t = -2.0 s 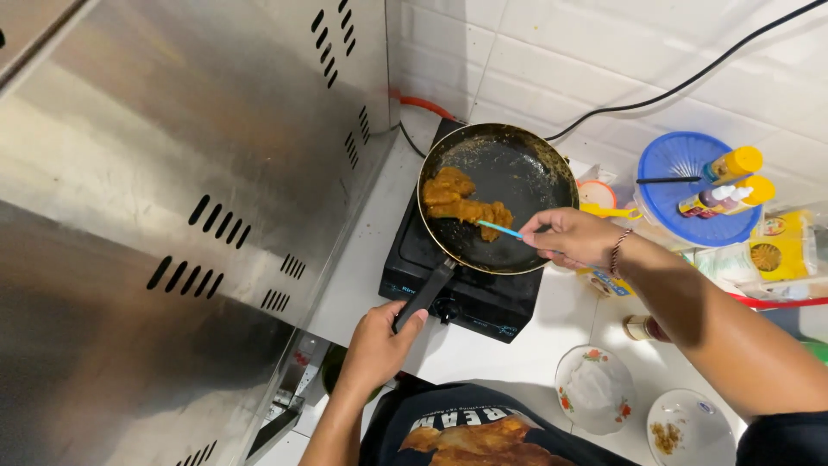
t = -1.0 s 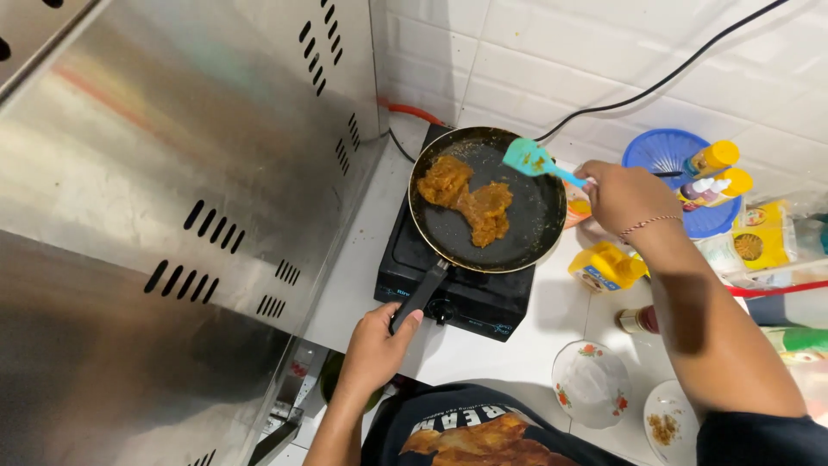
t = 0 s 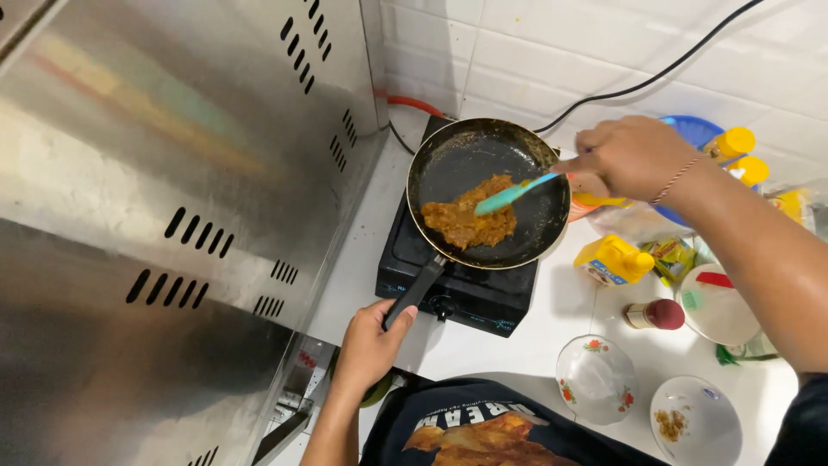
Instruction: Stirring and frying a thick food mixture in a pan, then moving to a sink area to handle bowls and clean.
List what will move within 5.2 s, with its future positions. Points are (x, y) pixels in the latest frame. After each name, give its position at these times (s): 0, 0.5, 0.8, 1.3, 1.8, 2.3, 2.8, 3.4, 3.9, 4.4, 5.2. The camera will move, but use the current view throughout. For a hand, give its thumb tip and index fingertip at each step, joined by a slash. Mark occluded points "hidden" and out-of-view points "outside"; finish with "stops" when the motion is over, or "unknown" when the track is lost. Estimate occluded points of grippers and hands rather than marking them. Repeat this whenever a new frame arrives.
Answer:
turquoise spatula with blue handle: (520, 189) (491, 200) (506, 231) (524, 251) (494, 198) (517, 211) (540, 189) (522, 173) (483, 182) (565, 180) (572, 195)
thick orange-brown food mixture: (471, 217) (464, 223) (459, 231) (461, 230) (454, 181) (467, 190) (483, 205) (492, 203) (478, 207) (478, 221) (478, 221)
left hand: (413, 310)/(418, 318) (413, 314)/(417, 321) (413, 315)/(415, 323) (413, 312)/(415, 327) (416, 315)/(418, 332) (419, 319)/(415, 333) (418, 313)/(416, 331) (419, 315)/(417, 321) (421, 313)/(416, 335) stops
right hand: (589, 177)/(553, 170) (547, 237)/(519, 218) (565, 249)/(540, 239) (570, 259)/(548, 254) (534, 222)/(525, 211) (555, 217)/(545, 217) (599, 200)/(560, 192) (559, 188)/(547, 183) (531, 195)/(506, 186) (624, 208)/(596, 195) (624, 215)/(595, 205)

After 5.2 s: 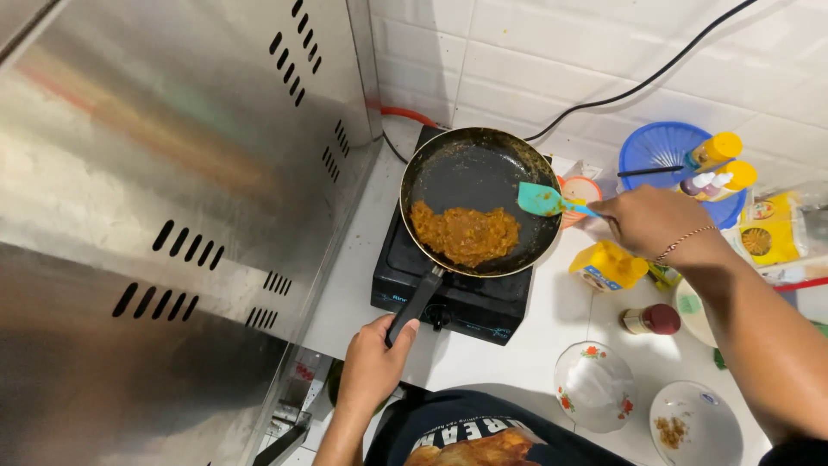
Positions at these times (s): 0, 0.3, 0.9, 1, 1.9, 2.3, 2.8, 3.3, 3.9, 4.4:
turquoise spatula with blue handle: (561, 203) (505, 258) (522, 182) (525, 164) (450, 160) (448, 179) (510, 194) (470, 246) (537, 198) (559, 178)
thick orange-brown food mixture: (466, 233) (455, 234) (459, 194) (462, 193) (463, 194) (463, 203) (460, 211) (466, 209) (475, 199) (475, 199)
right hand: (613, 222)/(584, 213) (533, 280)/(520, 262) (575, 194)/(545, 188) (574, 183)/(545, 171) (506, 133)/(470, 154) (486, 154)/(482, 149) (569, 192)/(559, 183) (519, 238)/(510, 247) (574, 230)/(568, 224) (606, 200)/(587, 193)

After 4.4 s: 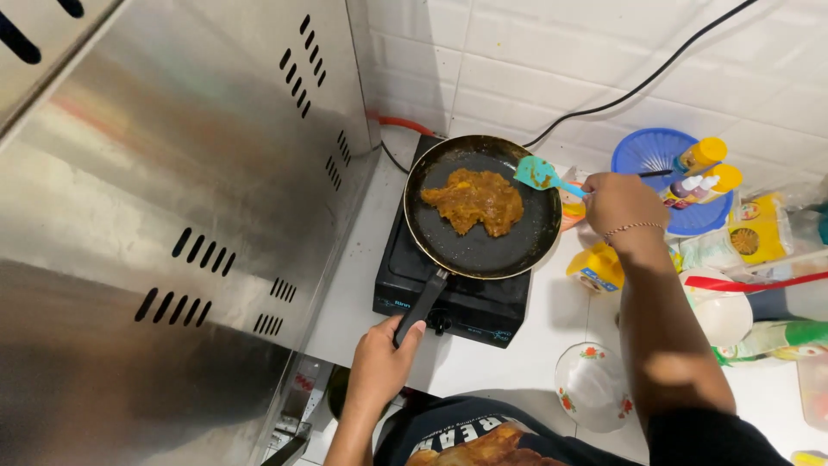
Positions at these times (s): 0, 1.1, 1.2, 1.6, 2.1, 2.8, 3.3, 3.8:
turquoise spatula with blue handle: (554, 180) (485, 203) (477, 217) (528, 187) (447, 176) (496, 232) (525, 207) (536, 233)
thick orange-brown food mixture: (475, 201) (452, 210) (447, 215) (451, 212) (454, 213) (462, 222) stops
right hand: (599, 201)/(581, 194) (519, 236)/(515, 237) (513, 255)/(502, 247) (582, 196)/(566, 196) (481, 147)/(470, 159) (547, 243)/(538, 240) (553, 238)/(544, 234) (518, 419)/(495, 400)

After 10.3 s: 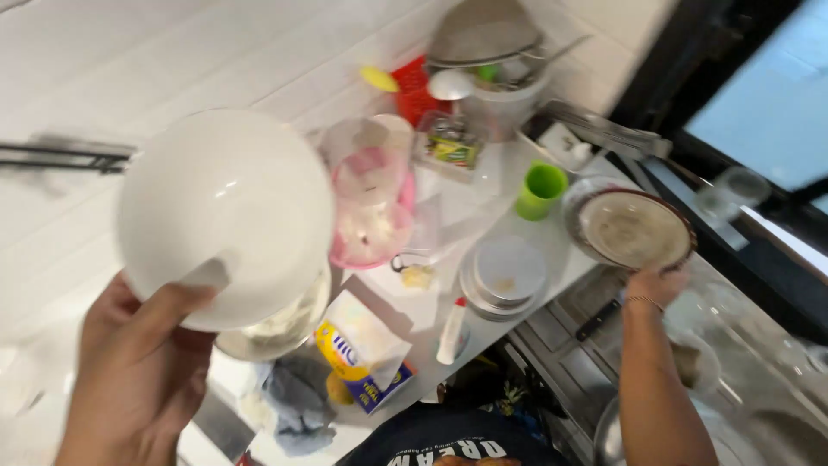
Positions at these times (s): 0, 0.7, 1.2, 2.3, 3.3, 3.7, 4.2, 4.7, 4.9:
beige dish with brown rim: (634, 230) (599, 232) (599, 232) (599, 232) hidden hidden hidden hidden hidden
plain white bowl: (225, 217) outside outside outside outside outside outside outside outside
white paper tissue: (367, 334) (367, 334) (369, 340) (395, 278) outside outside outside outside outside
left hand: (218, 285)/(190, 258) outside outside outside outside outside outside outside outside
right hand: (663, 255)/(680, 254) (621, 260)/(637, 248) (335, 355)/(359, 316) (362, 377)/(343, 348) outside outside outside outside outside

